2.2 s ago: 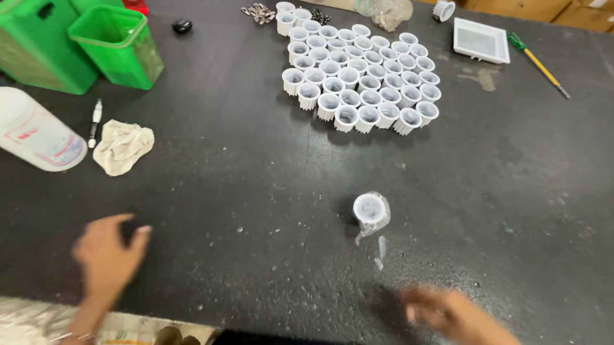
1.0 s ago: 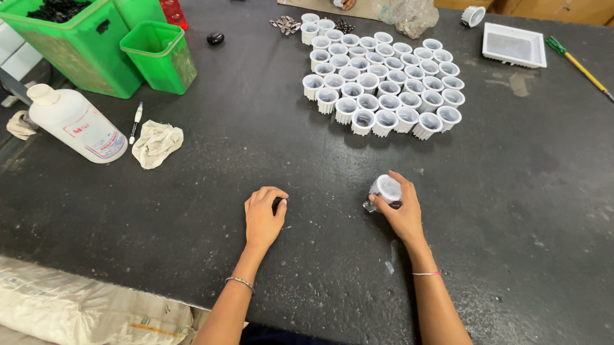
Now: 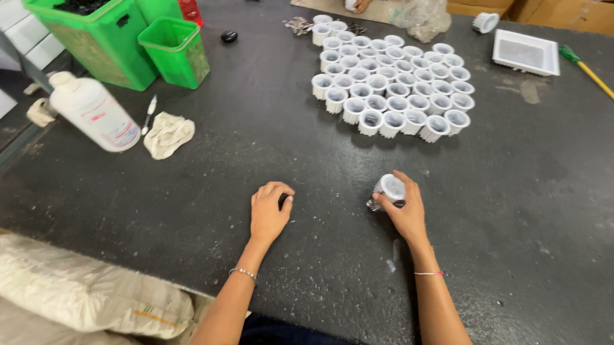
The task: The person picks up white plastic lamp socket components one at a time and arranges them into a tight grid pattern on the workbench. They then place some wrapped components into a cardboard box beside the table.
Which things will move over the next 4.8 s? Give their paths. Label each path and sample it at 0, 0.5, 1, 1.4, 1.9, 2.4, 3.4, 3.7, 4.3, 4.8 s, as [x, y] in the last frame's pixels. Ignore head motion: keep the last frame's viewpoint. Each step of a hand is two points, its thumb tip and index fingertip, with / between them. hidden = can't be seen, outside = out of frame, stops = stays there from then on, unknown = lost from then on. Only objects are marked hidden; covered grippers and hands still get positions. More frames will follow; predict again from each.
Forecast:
white socket in plastic wrap: [390, 190] [407, 180] [402, 186] [397, 191] [390, 191] [391, 190] [321, 228] [287, 249] stops
left hand: [290, 198]/[290, 193] [138, 232]/[137, 227] [80, 258]/[83, 252] [259, 222]/[259, 216] [263, 227]/[264, 221] [263, 227]/[264, 220] [252, 210]/[254, 205] [267, 170]/[264, 162] [353, 148]/[324, 99] [376, 128]/[347, 86]
right hand: [376, 197]/[396, 173] [391, 184]/[408, 168] unknown

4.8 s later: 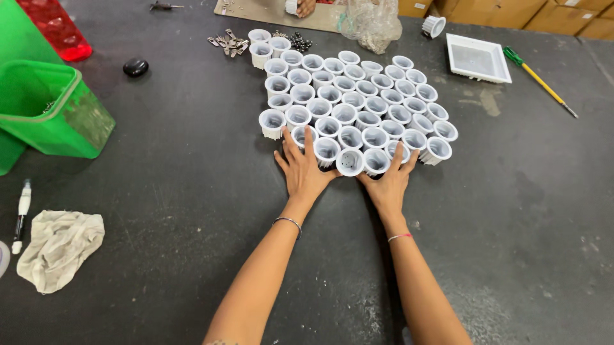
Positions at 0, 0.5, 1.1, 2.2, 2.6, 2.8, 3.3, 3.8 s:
white plastic lamp socket: [350, 162] [350, 147] [353, 157] [346, 151] stops
left hand: [346, 171]/[304, 126] [344, 154]/[308, 111] [333, 167]/[354, 146] [334, 172]/[336, 149] [259, 243]/[250, 218] [208, 303]/[198, 286] [217, 323]/[215, 317] [217, 321]/[215, 316]
right hand: [354, 172]/[403, 142] [355, 155]/[400, 128] [365, 165]/[397, 144] [410, 158]/[442, 161] [407, 160]/[435, 150] [398, 171]/[418, 156] [363, 247]/[369, 230] outside

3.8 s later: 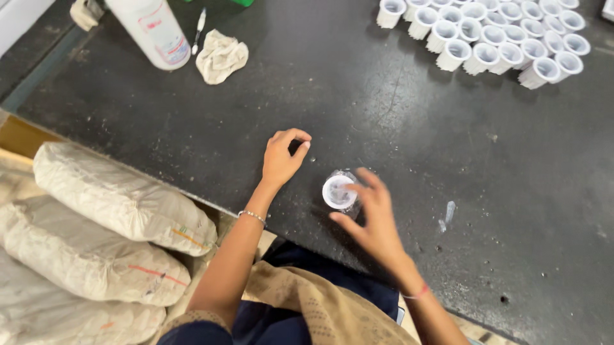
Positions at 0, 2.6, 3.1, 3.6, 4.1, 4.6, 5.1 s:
left hand: [307, 144]/[306, 139] [321, 135]/[320, 132] [308, 180]/[309, 167] [273, 211]/[274, 201] [269, 209]/[271, 201] [263, 212]/[267, 204] [304, 147]/[306, 143]
right hand: [339, 213]/[353, 185] outside [473, 220]/[481, 206] [293, 177]/[288, 166] [295, 174]/[290, 165] [296, 183]/[294, 174] [487, 238]/[495, 228]

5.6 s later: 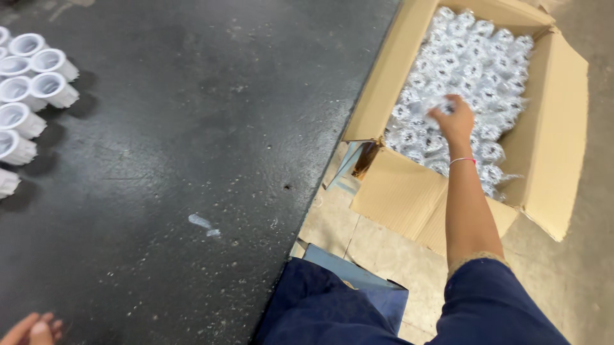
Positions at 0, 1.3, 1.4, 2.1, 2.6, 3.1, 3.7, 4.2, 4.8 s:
white socket in plastic wrap: [441, 108] outside outside outside outside outside stops
white plastic lamp socket: hidden outside outside outside [2, 172] [1, 175] [5, 175] outside outside
left hand: [39, 305]/[33, 304] outside outside outside outside outside outside outside outside
right hand: [430, 110]/[449, 95] [51, 202]/[46, 191] [36, 190]/[25, 177] [22, 184]/[6, 167] [25, 184]/[11, 172] [19, 186]/[12, 177] [21, 187]/[19, 177] [15, 218]/outside outside

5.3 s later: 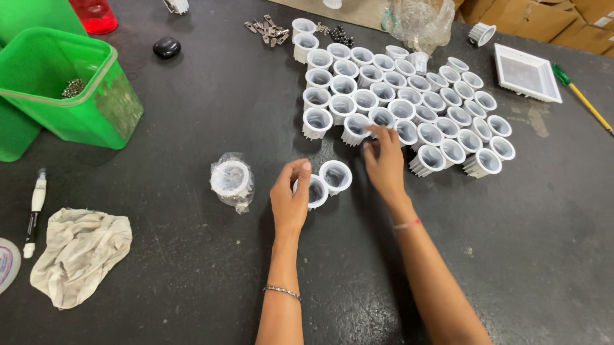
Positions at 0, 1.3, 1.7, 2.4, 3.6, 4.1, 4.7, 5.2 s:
white plastic lamp socket: [312, 192] [308, 205] stops
white plastic lamp socket: [357, 128] [319, 172] stops
white plastic lamp socket: [405, 132] [367, 129] [346, 160] stops
white plastic lamp socket: hidden [399, 130] [394, 132] [374, 177] stops
white plastic lamp socket: [365, 101] [365, 101] [365, 101] [361, 101] [345, 136] stops
white plastic lamp socket: [317, 123] [317, 123] [317, 123] [317, 123] [312, 118] [317, 143] stops
white plastic lamp socket: hidden [325, 95] [325, 95] [325, 95] [325, 95] [325, 95] [328, 86] [334, 111]
left hand: [306, 165]/[306, 162] [305, 162]/[315, 158] [306, 163]/[311, 155] [309, 163]/[312, 154] [312, 162]/[310, 152] [299, 158]/[289, 144] [301, 158]/[293, 144] [304, 160]/[295, 145]
right hand: [364, 147]/[368, 130] [366, 140]/[368, 134] [382, 151]/[384, 133] [366, 114]/[366, 103] [322, 128]/[322, 116] [316, 127]/[321, 122] [330, 101]/[336, 94] [334, 101]/[350, 101]

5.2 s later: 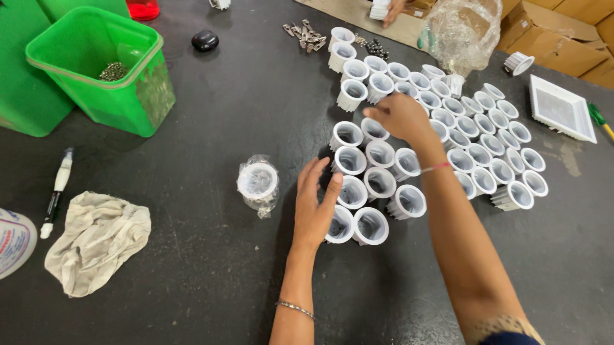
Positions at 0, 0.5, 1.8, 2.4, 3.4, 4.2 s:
white plastic lamp socket: [352, 94] [347, 112] [351, 115] stops
white plastic lamp socket: hidden [415, 111] [398, 133] stops
white plastic lamp socket: hidden hidden hidden [454, 145] [435, 145] [435, 145]
white plastic lamp socket: hidden hidden hidden [451, 165] [440, 171] [424, 178]
white plastic lamp socket: hidden [462, 192] [462, 192] [462, 192] [462, 192] [440, 206]
right hand: [367, 117]/[382, 119] [347, 107]/[354, 111] [411, 126]/[417, 125] [448, 139]/[448, 136] [440, 171]/[441, 171] [439, 216]/[441, 207]

